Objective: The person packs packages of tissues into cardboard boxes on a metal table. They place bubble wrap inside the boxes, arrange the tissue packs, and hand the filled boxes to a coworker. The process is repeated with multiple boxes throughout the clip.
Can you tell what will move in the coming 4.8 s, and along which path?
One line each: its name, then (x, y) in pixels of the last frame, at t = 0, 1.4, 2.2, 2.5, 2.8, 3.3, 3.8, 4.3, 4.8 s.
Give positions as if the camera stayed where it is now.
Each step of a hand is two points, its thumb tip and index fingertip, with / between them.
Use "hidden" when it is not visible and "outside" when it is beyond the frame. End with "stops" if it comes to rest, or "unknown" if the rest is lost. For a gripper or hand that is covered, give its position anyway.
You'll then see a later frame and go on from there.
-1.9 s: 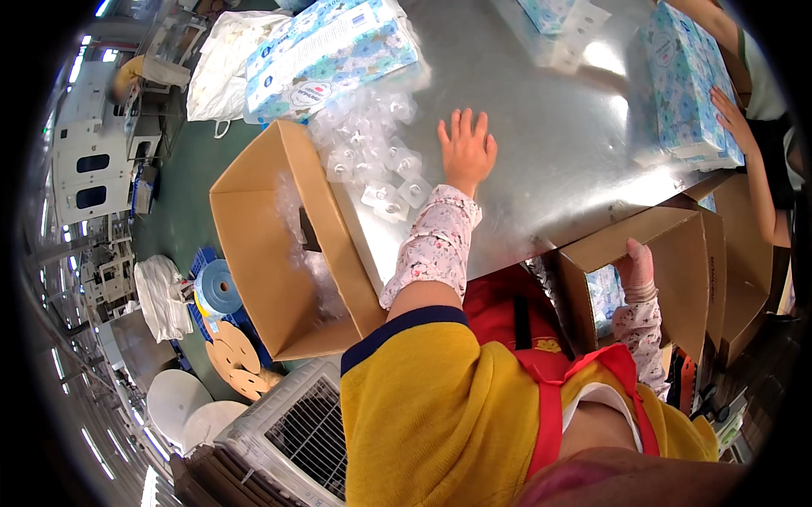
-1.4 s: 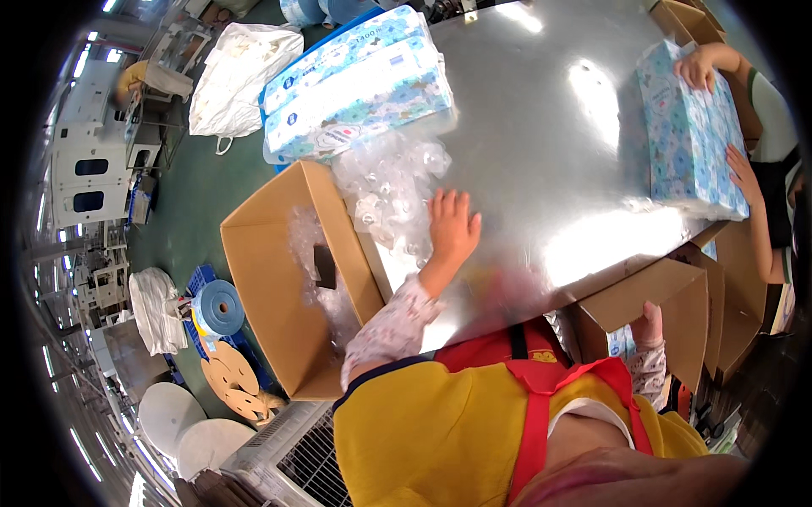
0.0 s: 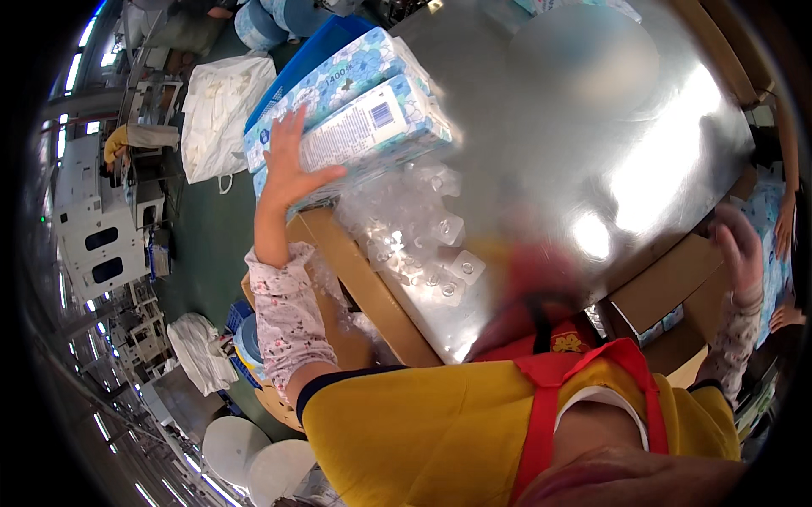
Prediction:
blue floral tissue pack: hidden (771, 333) (640, 344) stops
blue floral tissue pack: hidden (780, 188) (780, 188) outside (625, 45) (709, 130) (603, 127) (620, 137) hidden
blue floral tissue pack: hidden hidden outside outside outside outside (633, 216) (622, 230) (700, 471)
left hand: (331, 153)/(297, 107) (644, 305)/(648, 260) (628, 297)/(619, 280) (595, 242)/(591, 226) (541, 77)/(527, 53) (546, 30)/(540, 2) (602, 215)/(603, 188) (517, 93)/(531, 86) unknown
right hand: (715, 230)/(713, 213) (735, 363)/(779, 343) (665, 240)/(676, 217) (580, 31)/(597, 1) (638, 128)/(655, 85) (680, 180)/(715, 142) (685, 165)/(706, 134) (681, 186)/(652, 177) (730, 327)/(717, 294)

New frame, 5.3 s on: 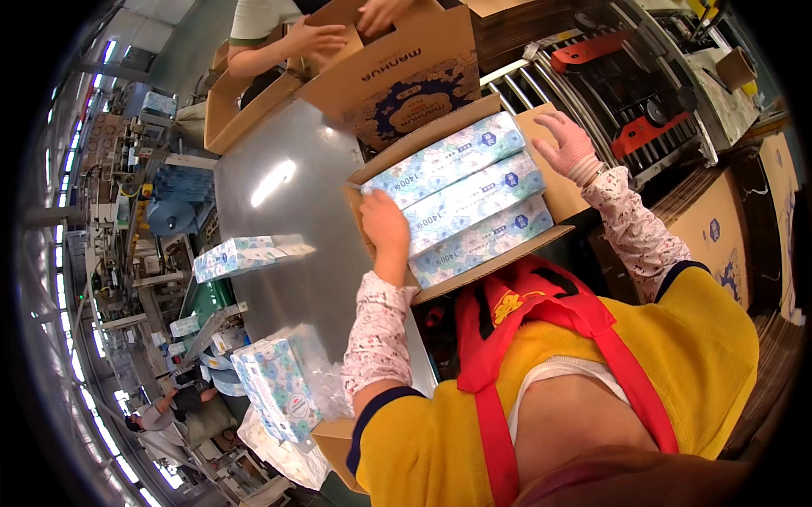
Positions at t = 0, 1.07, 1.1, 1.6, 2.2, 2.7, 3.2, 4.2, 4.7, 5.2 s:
brown cardboard box: (463, 196) (459, 204) (455, 211) (512, 160) (619, 69) (656, 83) (656, 83) hidden hidden hidden
brown cardboard box: (704, 241) (704, 241) (704, 241) (704, 241) (704, 241) (709, 265) (711, 314) (533, 181) (491, 198) (483, 194)
blue floral tissue pack: (472, 203) (450, 170) (450, 170) hidden hidden hidden hidden hidden hidden hidden
left hand: (402, 198)/(381, 188) (442, 228)/(417, 193) (440, 227)/(411, 198) (463, 205)/(433, 202) (545, 89)/(524, 84) (482, 252)/(479, 254) (593, 242)/(607, 212) (457, 287)/(471, 233) (454, 233)/(439, 214) (429, 208)/(395, 169)
right hand: (533, 144)/(536, 119) (424, 123)/(436, 101) (444, 144)/(453, 120) (515, 123)/(527, 105) (584, 98)/(594, 81) (642, 259)/(659, 235) (605, 285)/(611, 279) (574, 102)/(586, 82) (527, 250)/(532, 196) (452, 88)/(470, 80)

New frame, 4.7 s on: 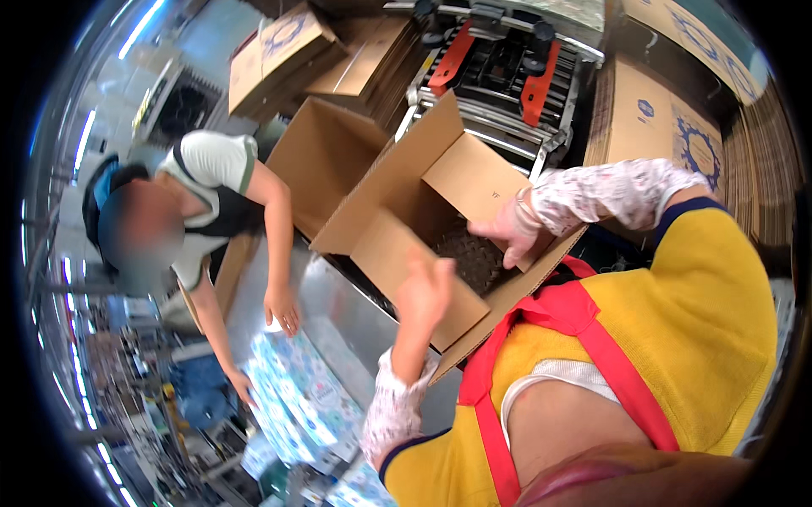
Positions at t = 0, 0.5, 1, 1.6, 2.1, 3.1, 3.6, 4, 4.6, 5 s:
brown cardboard box: (444, 234) (435, 235) (425, 261) (481, 188) (469, 259) (429, 257) stops
blue floral tissue pack: hidden hidden (259, 447) (259, 447) (259, 447) (286, 465) (346, 453) (275, 432) (478, 284) (459, 296)
blue floral tissue pack: hidden (274, 410) (274, 410) (274, 410) (274, 410) (274, 410) (284, 403) (275, 326) (344, 208) hidden
left hand: (436, 281)/(417, 275) (407, 277)/(362, 264) (370, 340)/(351, 347) (385, 289)/(390, 279) (404, 315)/(373, 302) (323, 440)/(312, 460) (380, 426)/(341, 410) (328, 461)/(297, 467) (480, 278)/(467, 259) (440, 286)/(416, 276)
right hand: (504, 253)/(478, 210) (358, 172)/(368, 157) (477, 146)/(480, 145) (482, 199)/(477, 194) (517, 160)/(522, 154) (313, 363)/(293, 356) (299, 378)/(267, 366) (255, 323)/(238, 305) (414, 189)/(370, 169) (469, 264)/(460, 258)

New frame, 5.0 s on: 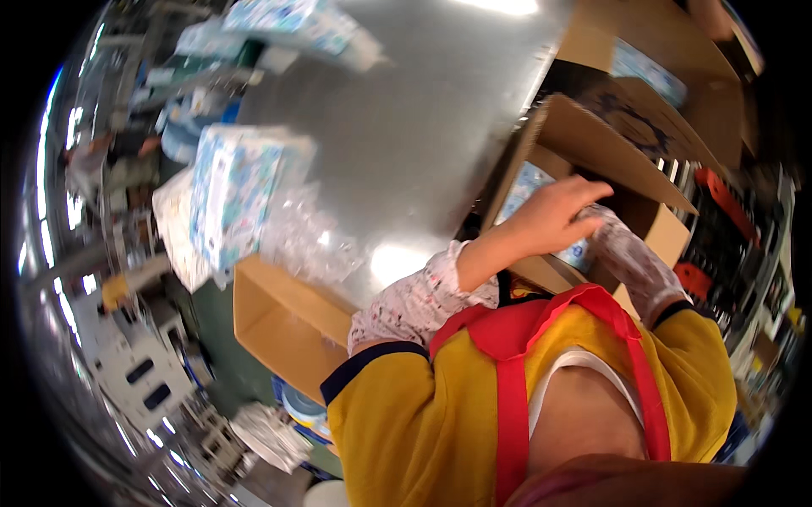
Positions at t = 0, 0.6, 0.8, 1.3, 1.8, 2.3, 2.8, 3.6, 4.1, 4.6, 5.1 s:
blue floral tissue pack: (289, 22) (375, 27) (414, 19) (468, 51) (633, 184) (589, 174) hidden hidden (605, 179) hidden hidden
blue floral tissue pack: (209, 38) (209, 38) (209, 38) (209, 38) (209, 38) (209, 38) (266, 31) (432, 3) (619, 243) (594, 218) (590, 222)
blue floral tissue pack: hidden hidden hidden (206, 52) (206, 52) (206, 52) (244, 50) (372, 72) (572, 261) stops
clear plastic adhesive hook: hidden hidden (311, 237) (375, 185) hidden hidden hidden hidden hidden hidden hidden
left hand: (583, 229)/(590, 197) (334, 228)/(323, 218) (304, 237)/(306, 230) (371, 200)/(374, 205) (560, 274)/(540, 259) (548, 263)/(551, 255) (258, 72)/(239, 83) (425, 145)/(371, 94) (540, 283)/(547, 298) (367, 70)/(341, 79) (364, 12)/(352, 19)
right hand: (555, 210)/(558, 197) (317, 36)/outside (376, 42)/(376, 12) (434, 22)/outside (666, 233)/(689, 193) (576, 175)/(583, 149) (352, 38)/(367, 28) (529, 65)/(478, 16) (628, 249)/(617, 201) (589, 212)/(595, 186) (548, 160)/(553, 132)

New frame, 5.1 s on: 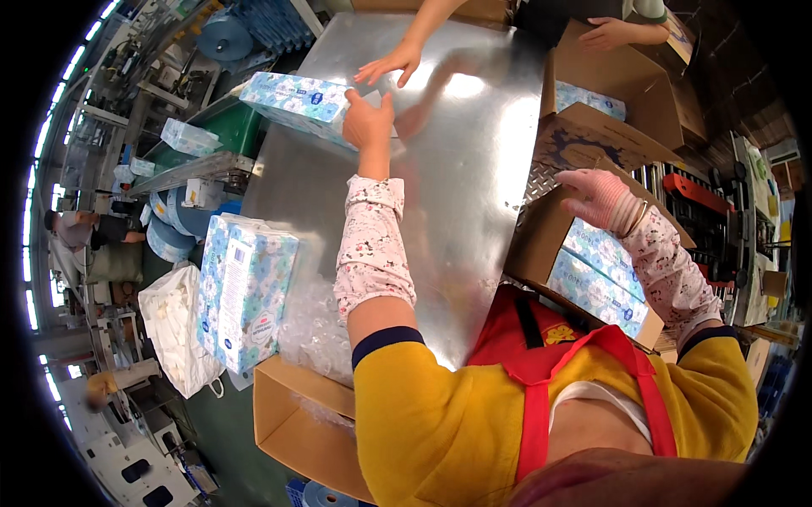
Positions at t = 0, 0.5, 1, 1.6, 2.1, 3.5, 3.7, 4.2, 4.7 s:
brown cardboard box: (596, 260) (596, 260) (591, 272) (587, 255) (587, 253) (695, 211) (712, 217) (725, 236) (725, 236)
brown cardboard box: hidden hidden hidden (688, 380) (688, 380) (688, 380) (688, 380) (677, 390) (685, 399)
blue floral tissue pack: (307, 108) (441, 146) (662, 117) (600, 217) (601, 220) hidden hidden hidden hidden
left hand: (379, 98)/(365, 105) (550, 216)/(544, 192) (534, 249)/(530, 242) (527, 249)/(522, 240) (560, 334)/(568, 276) (656, 180)/(647, 159) (653, 203)/(645, 191) (552, 294)/(544, 295) (585, 280)/(581, 268)
right hand: (567, 207)/(563, 184) (491, 179)/(495, 119) (662, 178)/(659, 121) (627, 242)/(634, 222) (605, 277)/(624, 252) (685, 201)/(696, 195) (667, 244)/(684, 233) (633, 362)/(656, 350) (658, 370)/(667, 359)

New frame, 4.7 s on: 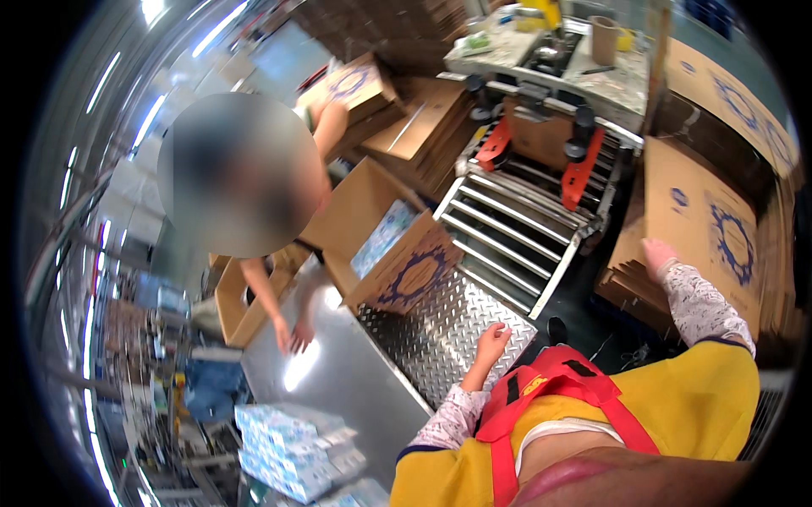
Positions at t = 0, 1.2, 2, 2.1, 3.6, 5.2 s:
brown cardboard box: (698, 228) (485, 293) (471, 331) (472, 327) (455, 336) (497, 242)
left hand: (511, 331)/(504, 325) (453, 436)/(452, 386) (497, 405)/(493, 372) (476, 440)/(494, 403) (420, 416)/(402, 410) (400, 286)/(415, 272)
right hand: (648, 266)/(643, 249) (456, 188)/(480, 172) (519, 331)/(510, 281) (520, 323)/(515, 281) (525, 240)/(524, 253) (611, 164)/(595, 167)

